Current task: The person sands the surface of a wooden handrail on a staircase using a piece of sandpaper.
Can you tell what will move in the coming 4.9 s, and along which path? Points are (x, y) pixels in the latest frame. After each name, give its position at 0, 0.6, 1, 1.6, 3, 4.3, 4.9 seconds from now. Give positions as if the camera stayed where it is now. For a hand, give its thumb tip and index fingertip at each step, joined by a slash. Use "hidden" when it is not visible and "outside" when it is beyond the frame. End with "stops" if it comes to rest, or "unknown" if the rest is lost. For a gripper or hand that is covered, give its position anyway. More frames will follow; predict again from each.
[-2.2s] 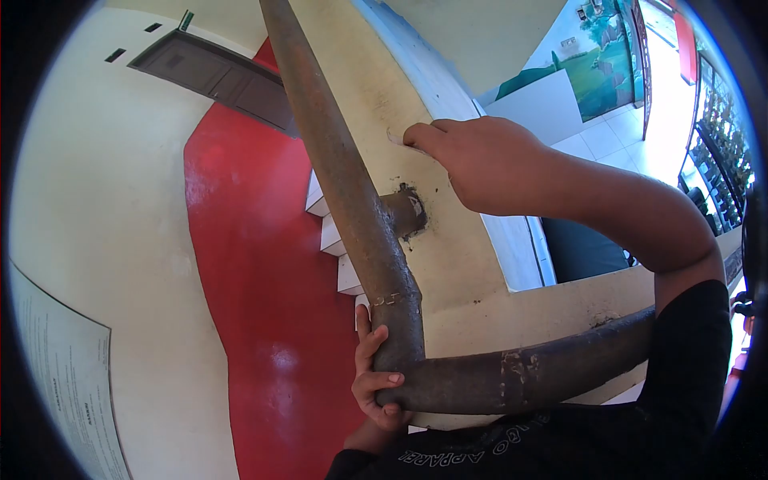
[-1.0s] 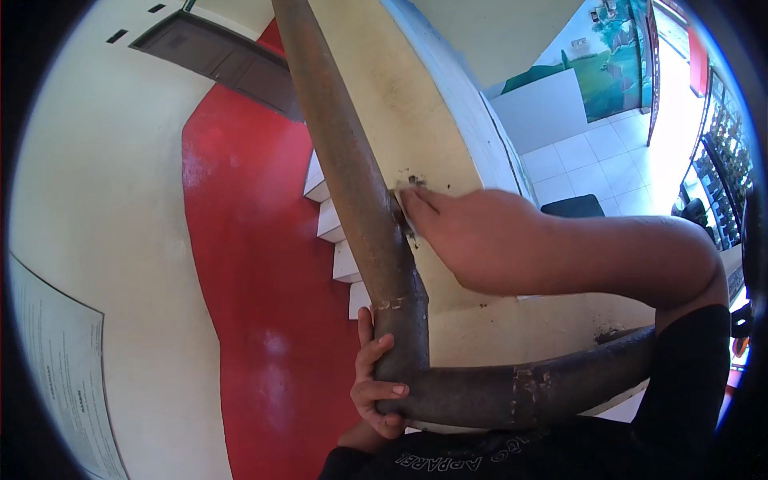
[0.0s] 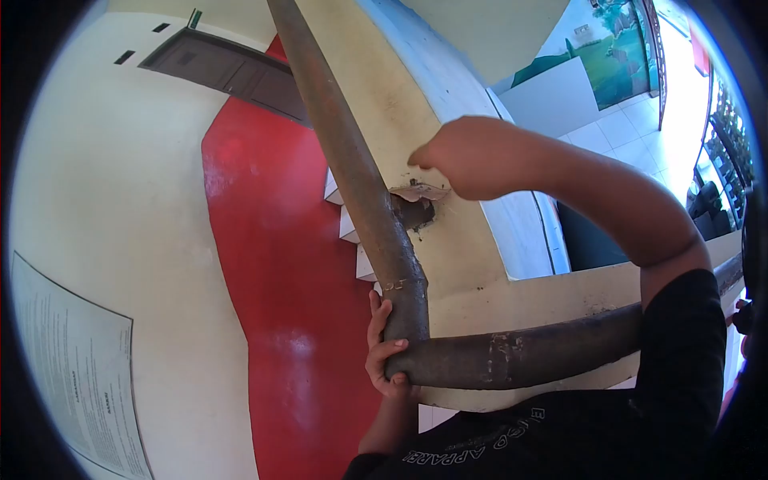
piece of sandpaper: (420, 191) (404, 162) (413, 200) (413, 207) (437, 242) (417, 221) (414, 222)
left hand: (397, 379)/(409, 344) (403, 377)/(408, 342) (399, 381)/(411, 340) (406, 381)/(416, 344) (413, 245)/(405, 240) (400, 231)/(404, 229) (425, 375)/(409, 351)
right hand: (463, 174)/(428, 164) (460, 186)/(425, 174) (447, 256)/(422, 196) (448, 263)/(429, 197) (433, 224)/(442, 213) (417, 215)/(417, 198) (417, 218)/(421, 194)

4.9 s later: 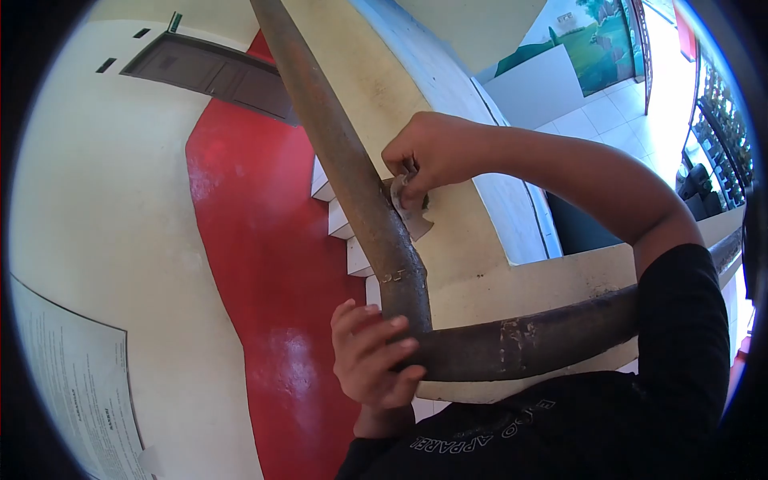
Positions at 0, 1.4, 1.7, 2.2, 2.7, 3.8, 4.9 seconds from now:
piece of sandpaper: (410, 210) (390, 196) (393, 207) (408, 360) (323, 247) (357, 196) (365, 205)
left hand: (437, 374)/(416, 349) (419, 372)/(410, 347) (424, 372)/(413, 351) (406, 360)/(375, 349) (335, 259)/(319, 247) (355, 205)/(355, 181) (375, 242)/(380, 213)
right hand: (414, 205)/(417, 180) (418, 245)/(393, 220) (422, 243)/(402, 237) (430, 364)/(412, 366) (421, 341)/(431, 302) (456, 352)/(483, 326) (454, 357)/(481, 325)

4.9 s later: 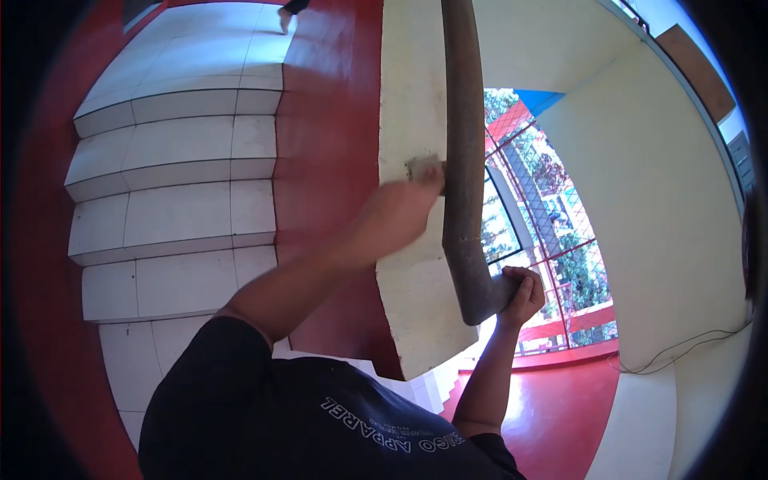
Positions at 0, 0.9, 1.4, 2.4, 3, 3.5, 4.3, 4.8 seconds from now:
piece of sandpaper: (424, 169) (462, 192) (438, 155) (438, 239) (487, 265) (505, 268) (535, 284) (497, 188)
left hand: (410, 205)/(435, 185) (428, 195)/(457, 170) (438, 188)/(451, 156) (428, 243)/(441, 225) (455, 277)/(471, 280) (477, 291)/(491, 296) (469, 297)/(492, 285) (507, 323)/(518, 299)
right hand: (530, 277)/(514, 269) (528, 276)/(514, 268) (529, 277)/(515, 267) (528, 278)/(515, 270) (493, 303)/(512, 291) (497, 296)/(512, 282) (532, 306)/(547, 304) (508, 194)/(502, 178)

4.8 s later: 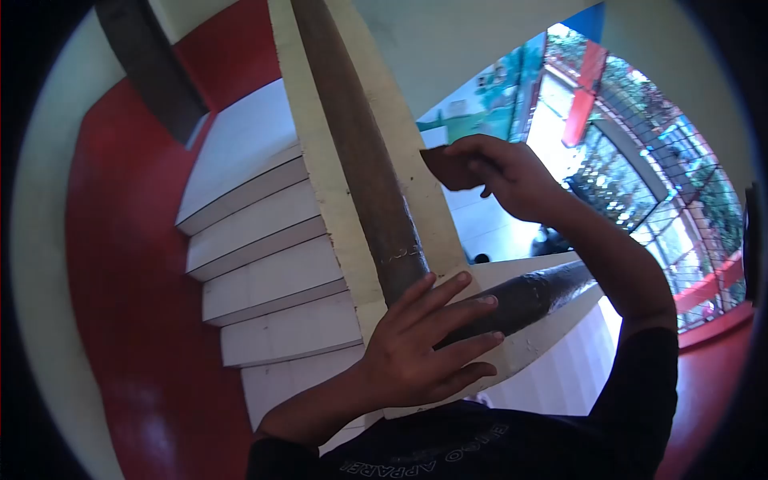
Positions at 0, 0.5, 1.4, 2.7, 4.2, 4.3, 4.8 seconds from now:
piece of sandpaper: (451, 168) (392, 164) (393, 169) (393, 158) (474, 100) (474, 102) (393, 160)
left hand: (487, 372)/(494, 337) (500, 348)/(479, 307) (494, 348)/(468, 313) (487, 342)/(459, 313) (483, 351)/(452, 332) (483, 353)/(453, 336) (484, 347)/(453, 329)
right hand: (474, 166)/(453, 150) (417, 195)/(394, 172) (422, 209)/(392, 166) (439, 196)/(405, 160) (482, 104)/(481, 82) (479, 107)/(484, 78) (424, 182)/(399, 160)

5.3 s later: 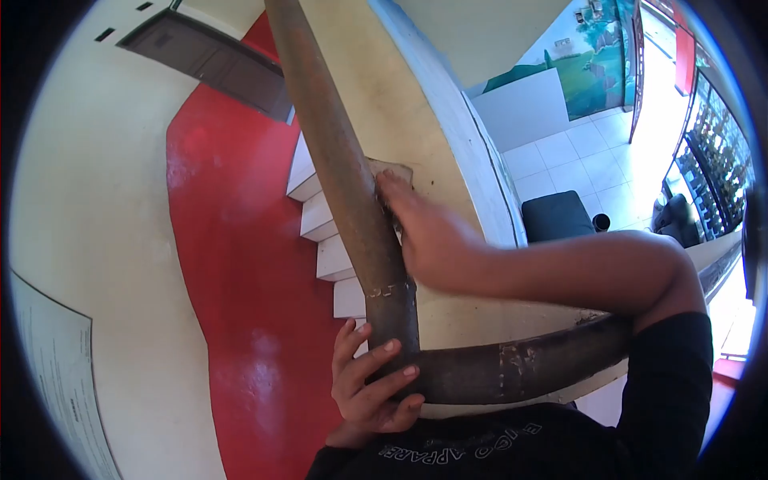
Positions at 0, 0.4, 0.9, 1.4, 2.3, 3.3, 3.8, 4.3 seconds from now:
piece of sandpaper: (391, 176) (391, 180) (404, 205) (396, 186) (470, 62) (392, 206) (398, 181) (409, 189)
left hand: (427, 400)/(414, 370) (421, 402)/(409, 374) (418, 400)/(405, 370) (415, 396)/(404, 368) (421, 410)/(412, 382) (416, 406)/(408, 382) stops
right hand: (414, 228)/(386, 168) (426, 249)/(391, 177) (428, 289)/(403, 212) (428, 247)/(396, 181) (511, 66)/(465, 33) (403, 218)/(391, 206) (408, 198)/(393, 190) (416, 221)/(396, 204)

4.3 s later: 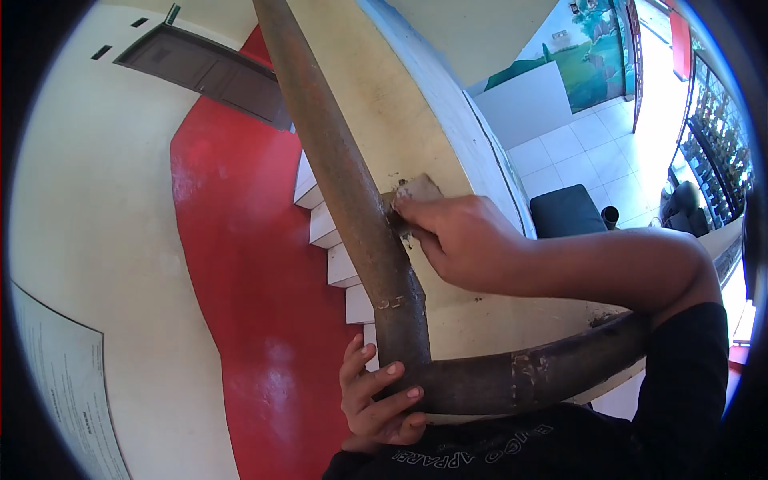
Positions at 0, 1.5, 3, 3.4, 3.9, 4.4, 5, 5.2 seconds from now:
piece of sandpaper: (416, 194) (421, 197) (452, 156) (423, 240) (433, 161) (417, 161) (429, 188) (431, 193)
right hand: (425, 227)/(404, 211) (441, 234)/(411, 207) (458, 154)/(440, 139) (426, 217)/(426, 204) (453, 145)/(455, 146) (439, 190)/(434, 176) (445, 251)/(430, 207) (438, 284)/(429, 204)

